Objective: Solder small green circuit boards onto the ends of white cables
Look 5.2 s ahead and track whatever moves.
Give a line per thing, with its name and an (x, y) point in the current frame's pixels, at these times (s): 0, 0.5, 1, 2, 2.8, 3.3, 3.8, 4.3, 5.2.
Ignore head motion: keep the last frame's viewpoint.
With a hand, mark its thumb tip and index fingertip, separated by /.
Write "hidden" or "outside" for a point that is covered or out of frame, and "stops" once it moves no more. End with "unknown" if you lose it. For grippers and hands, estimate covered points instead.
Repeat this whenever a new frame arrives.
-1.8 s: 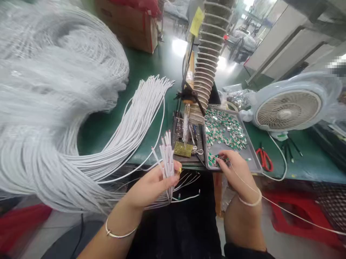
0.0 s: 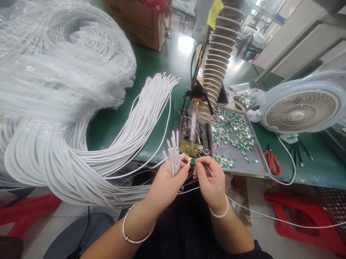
bunch of white cables: (174, 160) (173, 154) (173, 151) (171, 147) (171, 148) (171, 146) (170, 149) (172, 154) (170, 145)
solder wire: (237, 204) (237, 202) (237, 201) (236, 202) (237, 201) (236, 203) (237, 202) (239, 198) (240, 189)
small green circuit board: (193, 161) (193, 157) (194, 154) (195, 149) (194, 151) (194, 149) (193, 151) (194, 159) (193, 151)
left hand: (191, 165)/(190, 172) (192, 162)/(189, 164) (193, 160)/(187, 165) (192, 155)/(186, 159) (190, 156)/(186, 161) (189, 153)/(186, 159) (189, 156)/(186, 162) (190, 161)/(191, 167) (188, 151)/(189, 156)
right hand: (198, 163)/(195, 164) (206, 171)/(206, 159) (203, 169)/(197, 163) (201, 163)/(195, 156) (200, 164)/(195, 158) (200, 163)/(195, 156) (201, 166)/(195, 158) (199, 162)/(195, 161) (197, 156)/(194, 154)

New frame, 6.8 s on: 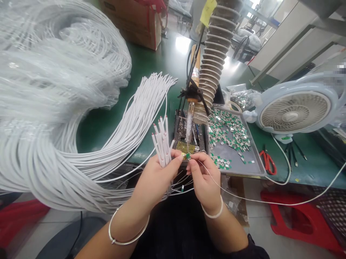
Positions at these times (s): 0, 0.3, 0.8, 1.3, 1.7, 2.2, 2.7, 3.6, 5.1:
bunch of white cables: (163, 148) (166, 151) (167, 149) (168, 147) (167, 147) (167, 150) (161, 161) (168, 166) (165, 161)
solder wire: (235, 196) (234, 195) (234, 195) (233, 194) (233, 195) (232, 195) (239, 204) (238, 234) (251, 204)
left hand: (182, 155)/(182, 160) (186, 162)/(185, 168) (184, 157)/(182, 163) (185, 154)/(185, 158) (184, 154)/(186, 157) (184, 158)/(183, 161) (179, 166)/(182, 170) (184, 169)/(186, 179) (183, 164)/(183, 165)
right hand: (191, 161)/(189, 160) (194, 159)/(189, 160) (200, 165)/(193, 160) (198, 163)/(191, 158) (196, 163)/(190, 158) (197, 165)/(190, 161) (202, 173)/(194, 168) (188, 181)/(185, 186) (209, 164)/(204, 161)

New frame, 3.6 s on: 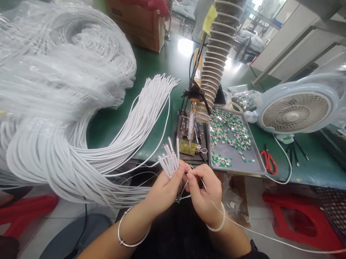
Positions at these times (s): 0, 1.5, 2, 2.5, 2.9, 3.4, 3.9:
bunch of white cables: (171, 163) (168, 157) (171, 157) (171, 155) (170, 148) (169, 146) (170, 144)
solder wire: (237, 224) (250, 199) (239, 195) (234, 200) (233, 197) (233, 195) (233, 193)
small green circuit board: hidden (204, 158) (192, 160) (191, 159) (190, 153) (191, 151) (192, 149)
left hand: (186, 165)/(188, 175) (185, 160)/(185, 162) (187, 163)/(186, 169) (187, 161)/(187, 164) (188, 157)/(185, 162) (186, 154)/(185, 159) (187, 152)/(185, 158)
right hand: (190, 176)/(187, 181) (210, 161)/(205, 158) (197, 162)/(193, 160) (202, 163)/(197, 151) (201, 167)/(196, 160) (199, 163)/(193, 157) (200, 161)/(195, 155)

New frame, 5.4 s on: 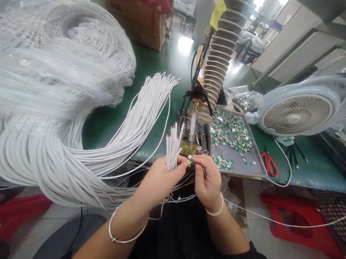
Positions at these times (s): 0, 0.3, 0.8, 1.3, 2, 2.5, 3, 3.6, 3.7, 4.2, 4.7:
bunch of white cables: (172, 153) (172, 150) (172, 144) (172, 143) (176, 156) (164, 154) (163, 160) (168, 164) (168, 163) (170, 161) (171, 160)
solder wire: (235, 205) (236, 200) (237, 191) (238, 191) (235, 189) (242, 223) (227, 222) (252, 204) (263, 196) (262, 182) (262, 182)
small green circuit board: (191, 160) (189, 155) (190, 150) (191, 149) (191, 164) hidden hidden hidden hidden hidden hidden
left hand: (188, 162)/(188, 169) (187, 159)/(187, 163) (188, 154)/(187, 157) (187, 153)/(187, 156) (191, 165)/(191, 174) (178, 157)/(181, 165) (179, 160)/(185, 161) (182, 165)/(184, 171) (183, 167)/(184, 170) (185, 165)/(185, 168) (185, 165)/(186, 168)
right hand: (198, 166)/(191, 162) (201, 166)/(198, 157) (201, 163)/(194, 158) (201, 162)/(194, 156) (198, 165)/(190, 161) (200, 181)/(191, 175) (177, 180)/(173, 184) (211, 163)/(207, 161) (219, 159)/(215, 155) (216, 157)/(211, 152) (216, 156)/(212, 152)

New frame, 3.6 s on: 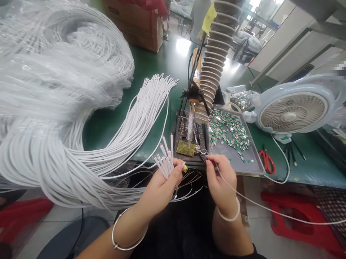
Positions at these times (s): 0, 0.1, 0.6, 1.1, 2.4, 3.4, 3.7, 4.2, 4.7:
bunch of white cables: (167, 163) (167, 162) (169, 160) (169, 160) (169, 155) (170, 149) (170, 146) (169, 146) (169, 149)
solder wire: (249, 200) (259, 192) (259, 179) (259, 179) (233, 202) (234, 199) stops
small green circuit board: hidden hidden hidden (214, 154) (189, 157) (191, 152) (192, 149) (192, 149) (190, 151)
left hand: (181, 164)/(183, 170) (181, 165)/(183, 169) (183, 164)/(184, 167) (184, 164)/(184, 167) (186, 160)/(184, 164) (186, 155)/(188, 154) stops
right hand: (209, 161)/(205, 159) (216, 157)/(213, 154) (214, 156)/(210, 151) (214, 155)/(211, 151) (197, 166)/(193, 159) (199, 166)/(193, 158) (199, 163)/(193, 156) (198, 162)/(193, 155) (198, 165)/(193, 157)

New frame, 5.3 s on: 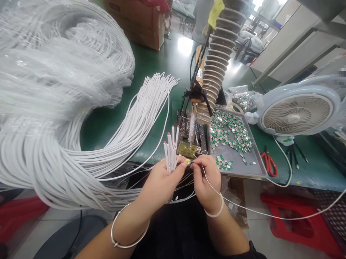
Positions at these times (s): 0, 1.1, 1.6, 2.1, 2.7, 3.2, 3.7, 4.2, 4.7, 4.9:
bunch of white cables: (171, 155) (171, 154) (173, 151) (174, 146) (172, 145) (171, 147) (173, 166) (174, 163) stops
solder wire: (235, 204) (233, 204) (236, 197) (237, 195) (237, 194) (236, 194) (236, 200) (269, 194) (267, 189) (267, 194)
small green circuit board: (191, 163) (190, 160) (189, 154) (190, 151) (191, 149) (189, 150) (193, 169) (174, 206) stops
left hand: (187, 162)/(188, 167) (188, 162)/(188, 167) (186, 160)/(185, 164) (188, 154)/(186, 159) (186, 153)/(185, 160) (186, 154)/(186, 157) (187, 168)/(191, 176) (187, 179)/(185, 174) (187, 170)/(184, 171) (189, 170)/(187, 170)
right hand: (197, 164)/(193, 166) (197, 163)/(191, 161) (201, 166)/(194, 160) (199, 164)/(193, 158) (199, 161)/(193, 155) (198, 163)/(191, 156) (199, 172)/(191, 166) (222, 156)/(221, 153) (224, 156)/(219, 157) (226, 152)/(222, 151)

